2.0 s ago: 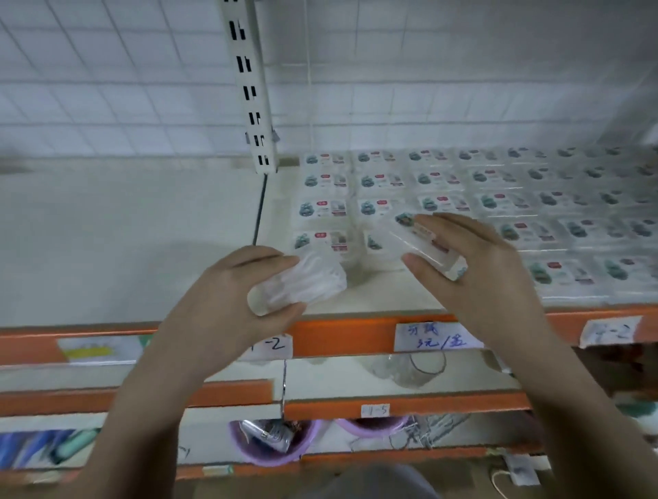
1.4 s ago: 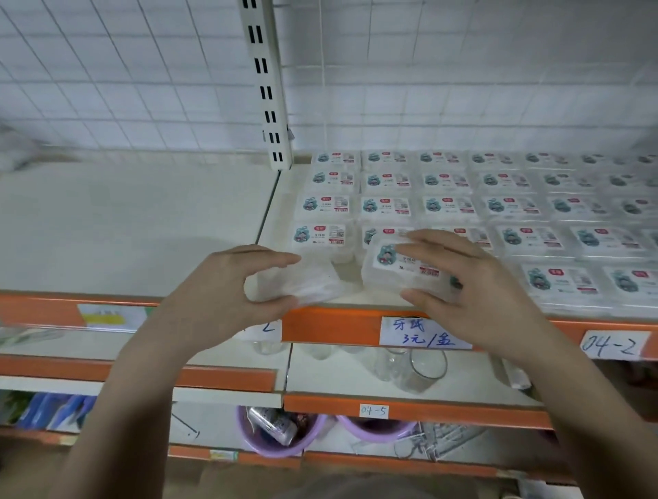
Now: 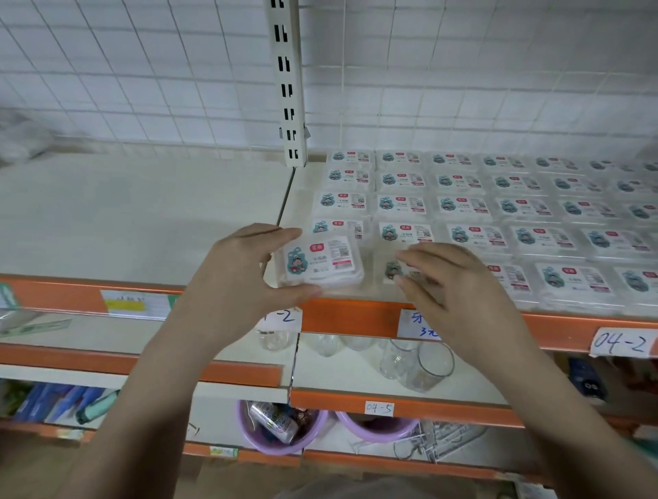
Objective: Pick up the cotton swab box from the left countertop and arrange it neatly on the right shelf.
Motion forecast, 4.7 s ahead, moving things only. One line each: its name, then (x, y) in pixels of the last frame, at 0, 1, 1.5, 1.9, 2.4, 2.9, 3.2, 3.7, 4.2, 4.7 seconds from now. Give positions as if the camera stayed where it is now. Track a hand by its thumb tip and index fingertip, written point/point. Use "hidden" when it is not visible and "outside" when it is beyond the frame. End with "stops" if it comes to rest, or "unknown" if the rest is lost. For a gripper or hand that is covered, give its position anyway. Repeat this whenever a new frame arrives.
clear cotton swab box: hidden hidden outside outside outside outside outside outside outside (205, 452)
left hand: (321, 290)/(305, 224) (169, 278)/(174, 250) outside outside outside outside outside outside outside outside/(244, 421)
right hand: (399, 273)/(395, 257) (298, 243)/(274, 222) outside outside outside outside outside outside outside outside

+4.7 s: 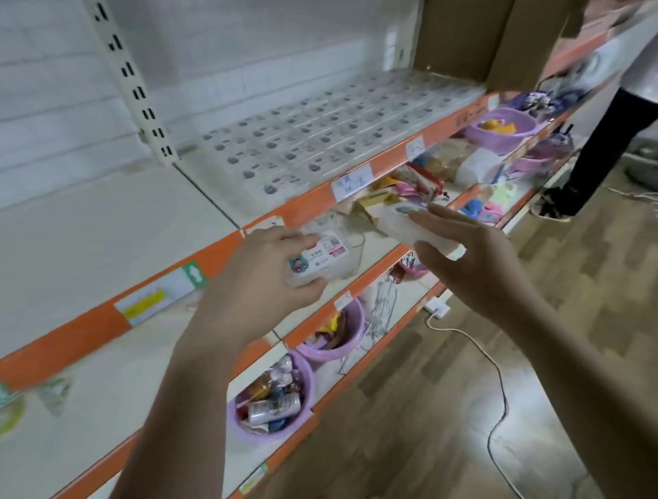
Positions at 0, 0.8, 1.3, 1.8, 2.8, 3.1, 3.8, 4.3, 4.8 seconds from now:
clear cotton swab box: (319, 258) (413, 105) (411, 93) (417, 93) (379, 66) (378, 71) hidden hidden hidden
clear cotton swab box: (416, 229) (476, 96) (442, 76) (445, 75) (409, 56) (404, 62) (425, 40) hidden hidden
left hand: (329, 274)/(326, 226) (423, 112)/(415, 89) (423, 97)/(408, 80) (428, 97)/(409, 76) (386, 71)/(371, 55) (384, 74)/(370, 64) (388, 62)/(379, 61) (363, 146)/(333, 134) (257, 386)/(192, 373)
right hand: (417, 246)/(408, 207) (474, 102)/(470, 79) (443, 83)/(432, 71) (443, 91)/(423, 64) (414, 61)/(396, 48) (413, 67)/(394, 61) (411, 61)/(395, 49) (390, 120)/(361, 109) (273, 283)/(221, 274)

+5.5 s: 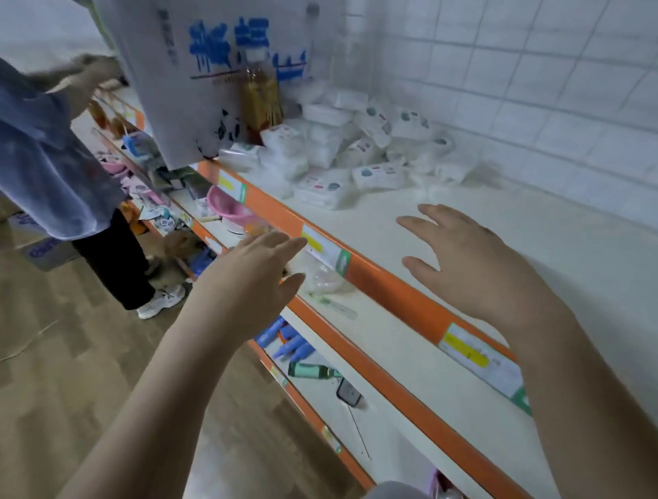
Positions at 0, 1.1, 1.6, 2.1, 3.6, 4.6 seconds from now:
clear cotton swab box: (323, 189) (321, 181) (323, 184) (367, 202) hidden hidden
clear cotton swab box: (379, 175) (373, 172) (378, 172) (455, 236) hidden hidden
left hand: (307, 265)/(312, 221) (316, 200)/(325, 199) (323, 207)/(340, 201) (364, 225)/(398, 216) unknown
right hand: (403, 252)/(394, 209) (378, 190)/(382, 165) (372, 189)/(375, 164) (439, 253)/(471, 225) unknown

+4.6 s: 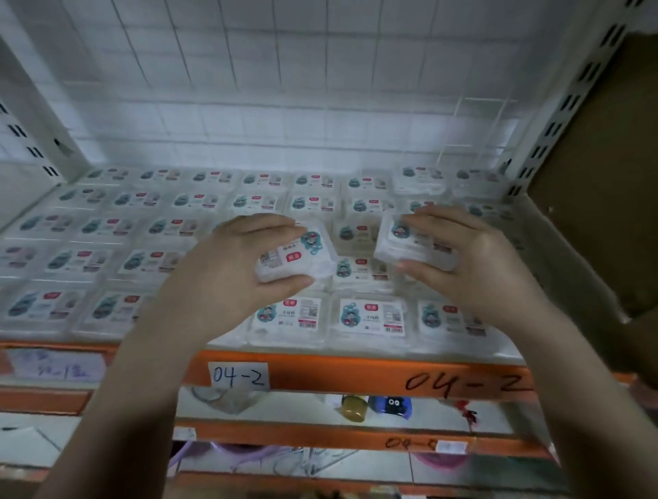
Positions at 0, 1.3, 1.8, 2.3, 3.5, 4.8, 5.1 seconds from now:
clear cotton swab box: (295, 252) (319, 142) (317, 135) (304, 165) (308, 173) stops
clear cotton swab box: (416, 243) (365, 168) (366, 171) stops
left hand: (317, 277)/(310, 232) (333, 160)/(316, 109) (327, 148)/(288, 71) (310, 181)/(301, 144) outside/(38, 413) outside outside
right hand: (400, 263)/(400, 217) (340, 173)/(349, 144) (337, 142)/(327, 137) (363, 189)/(364, 166) (155, 445)/(160, 396) outside outside

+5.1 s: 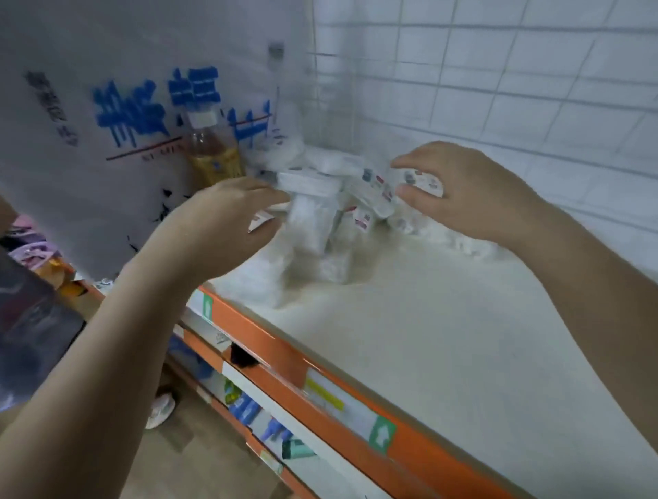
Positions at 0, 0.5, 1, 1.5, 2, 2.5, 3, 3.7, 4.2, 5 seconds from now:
clear cotton swab box: (309, 183) (309, 183) (323, 166) (331, 188) (431, 306) hidden hidden hidden hidden hidden
clear cotton swab box: (334, 162) (319, 152) (388, 152) (423, 190) (637, 434) hidden hidden hidden hidden hidden
left hand: (277, 218)/(289, 194) (292, 186)/(300, 161) (329, 191)/(341, 162) (339, 207)/(363, 157) (434, 351)/(489, 285) unknown
right hand: (396, 183)/(389, 164) (306, 152)/(325, 136) (378, 159)/(367, 132) (401, 193)/(396, 160) (567, 401)/(602, 354) unknown

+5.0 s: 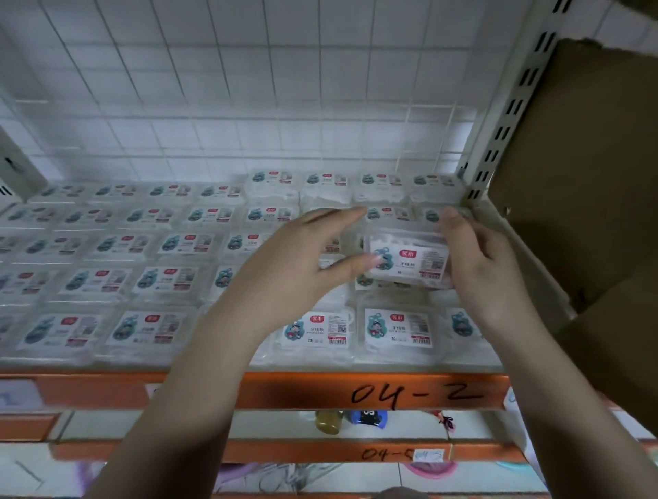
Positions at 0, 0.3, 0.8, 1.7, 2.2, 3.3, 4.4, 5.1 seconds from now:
clear cotton swab box: (329, 249) (321, 261) (309, 279) (383, 202) (387, 202) hidden hidden hidden
clear cotton swab box: (408, 260) (385, 259) (423, 258) (442, 207) (434, 200) hidden hidden hidden
left hand: (384, 259)/(379, 202) (362, 228)/(374, 217) (316, 304)/(322, 234) (387, 220)/(375, 182) (360, 208)/(360, 193) outside outside outside
right hand: (445, 210)/(425, 247) (421, 219)/(401, 222) (411, 287)/(420, 213) (440, 220)/(438, 190) (424, 211)/(411, 181) outside outside outside

